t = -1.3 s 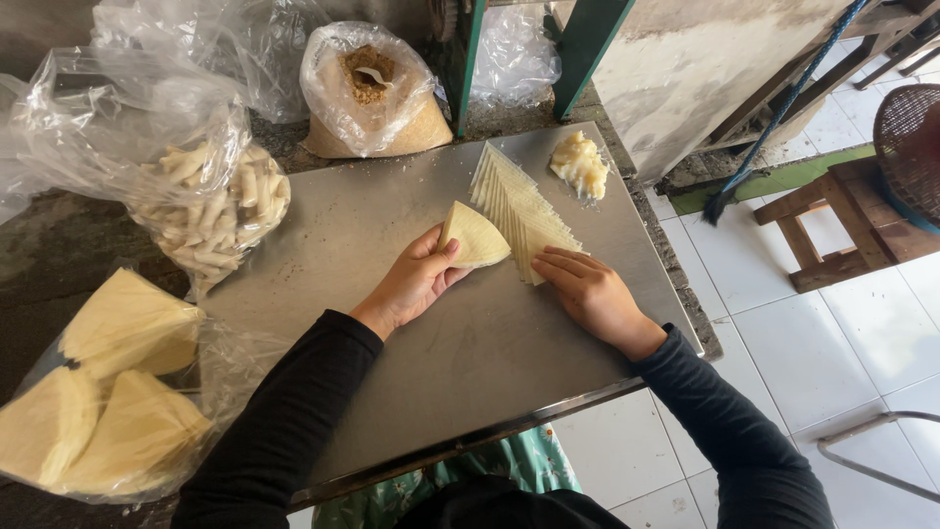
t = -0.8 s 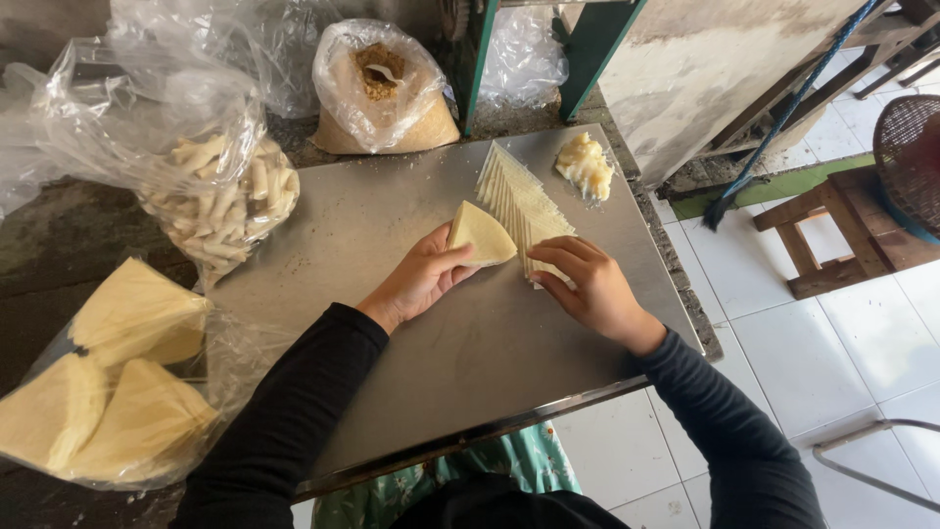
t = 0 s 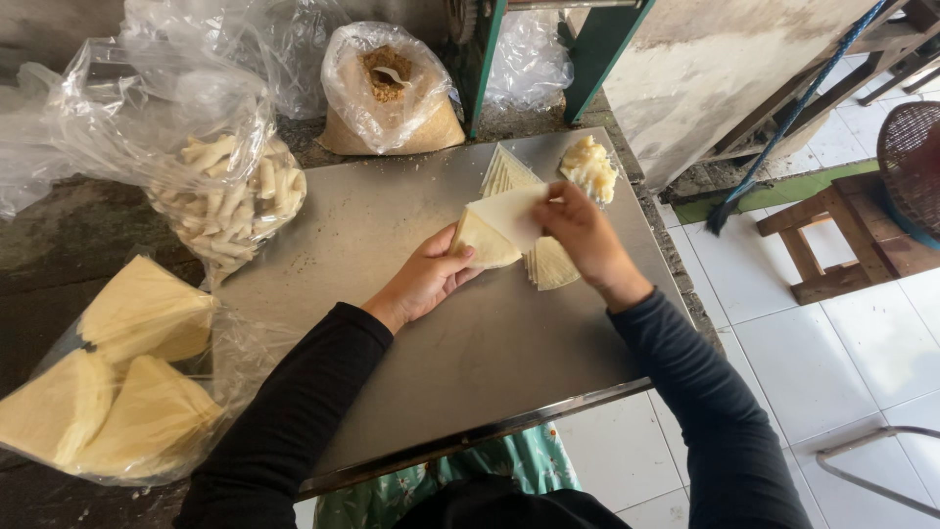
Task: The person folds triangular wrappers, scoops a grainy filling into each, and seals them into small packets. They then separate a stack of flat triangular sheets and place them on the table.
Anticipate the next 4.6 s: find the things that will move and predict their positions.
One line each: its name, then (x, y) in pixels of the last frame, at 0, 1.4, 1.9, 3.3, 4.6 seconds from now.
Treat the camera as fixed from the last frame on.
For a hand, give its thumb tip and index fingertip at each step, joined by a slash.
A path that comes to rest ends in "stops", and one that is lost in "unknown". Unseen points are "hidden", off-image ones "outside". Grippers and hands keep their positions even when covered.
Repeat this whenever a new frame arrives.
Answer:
single triangular wrapper sheet: (513, 213) (559, 265) hidden hidden hidden
single triangular wrapper sheet: hidden hidden (495, 247) (571, 210) hidden
left hand: (470, 247)/(485, 222) (471, 252)/(488, 225) (476, 261)/(490, 229) (469, 246)/(484, 222) (479, 270)/(497, 233)
right hand: (537, 207)/(533, 198) (548, 299)/(545, 271) (489, 272)/(487, 255) (587, 228)/(573, 213) (502, 277)/(498, 256)

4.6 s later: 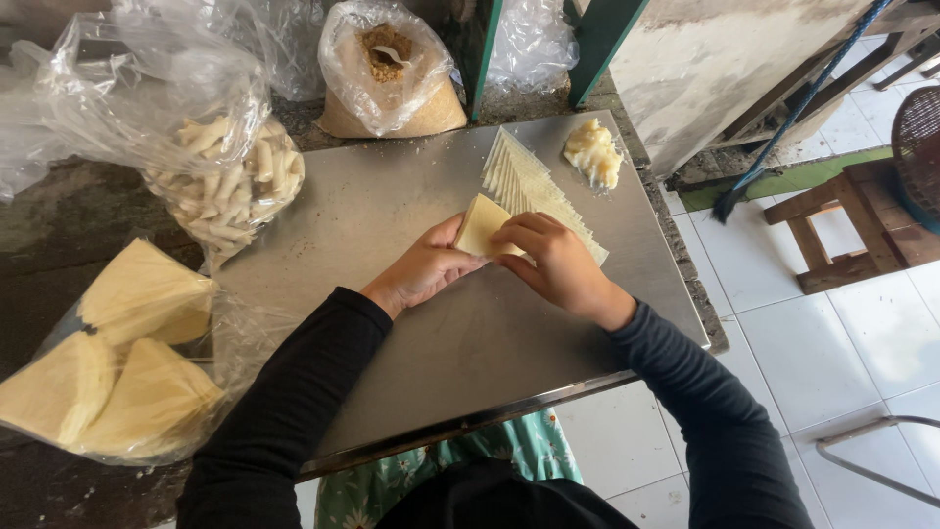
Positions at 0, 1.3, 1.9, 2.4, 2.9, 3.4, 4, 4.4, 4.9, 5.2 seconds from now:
single triangular wrapper sheet: (496, 232) (547, 193) (569, 258) (568, 258) (570, 258) (568, 258) (570, 261) (571, 263) (572, 266) hidden
single triangular wrapper sheet: hidden hidden hidden hidden hidden hidden (495, 229) (492, 228) (539, 197) (571, 247)
left hand: (480, 256)/(498, 220) (475, 232)/(491, 215) (470, 231)/(484, 211) (472, 232)/(487, 211) (473, 232)/(487, 211) (473, 232)/(488, 212) (482, 257)/(498, 218) (478, 250)/(494, 214) stops
right hand: (503, 263)/(499, 243) (571, 191)/(563, 184) (588, 271)/(571, 249) (579, 283)/(563, 260) (581, 283)/(565, 263) (577, 283)/(565, 265) (504, 271)/(499, 239) (492, 256)/(492, 237) (569, 190)/(562, 184) (589, 246)/(574, 239)

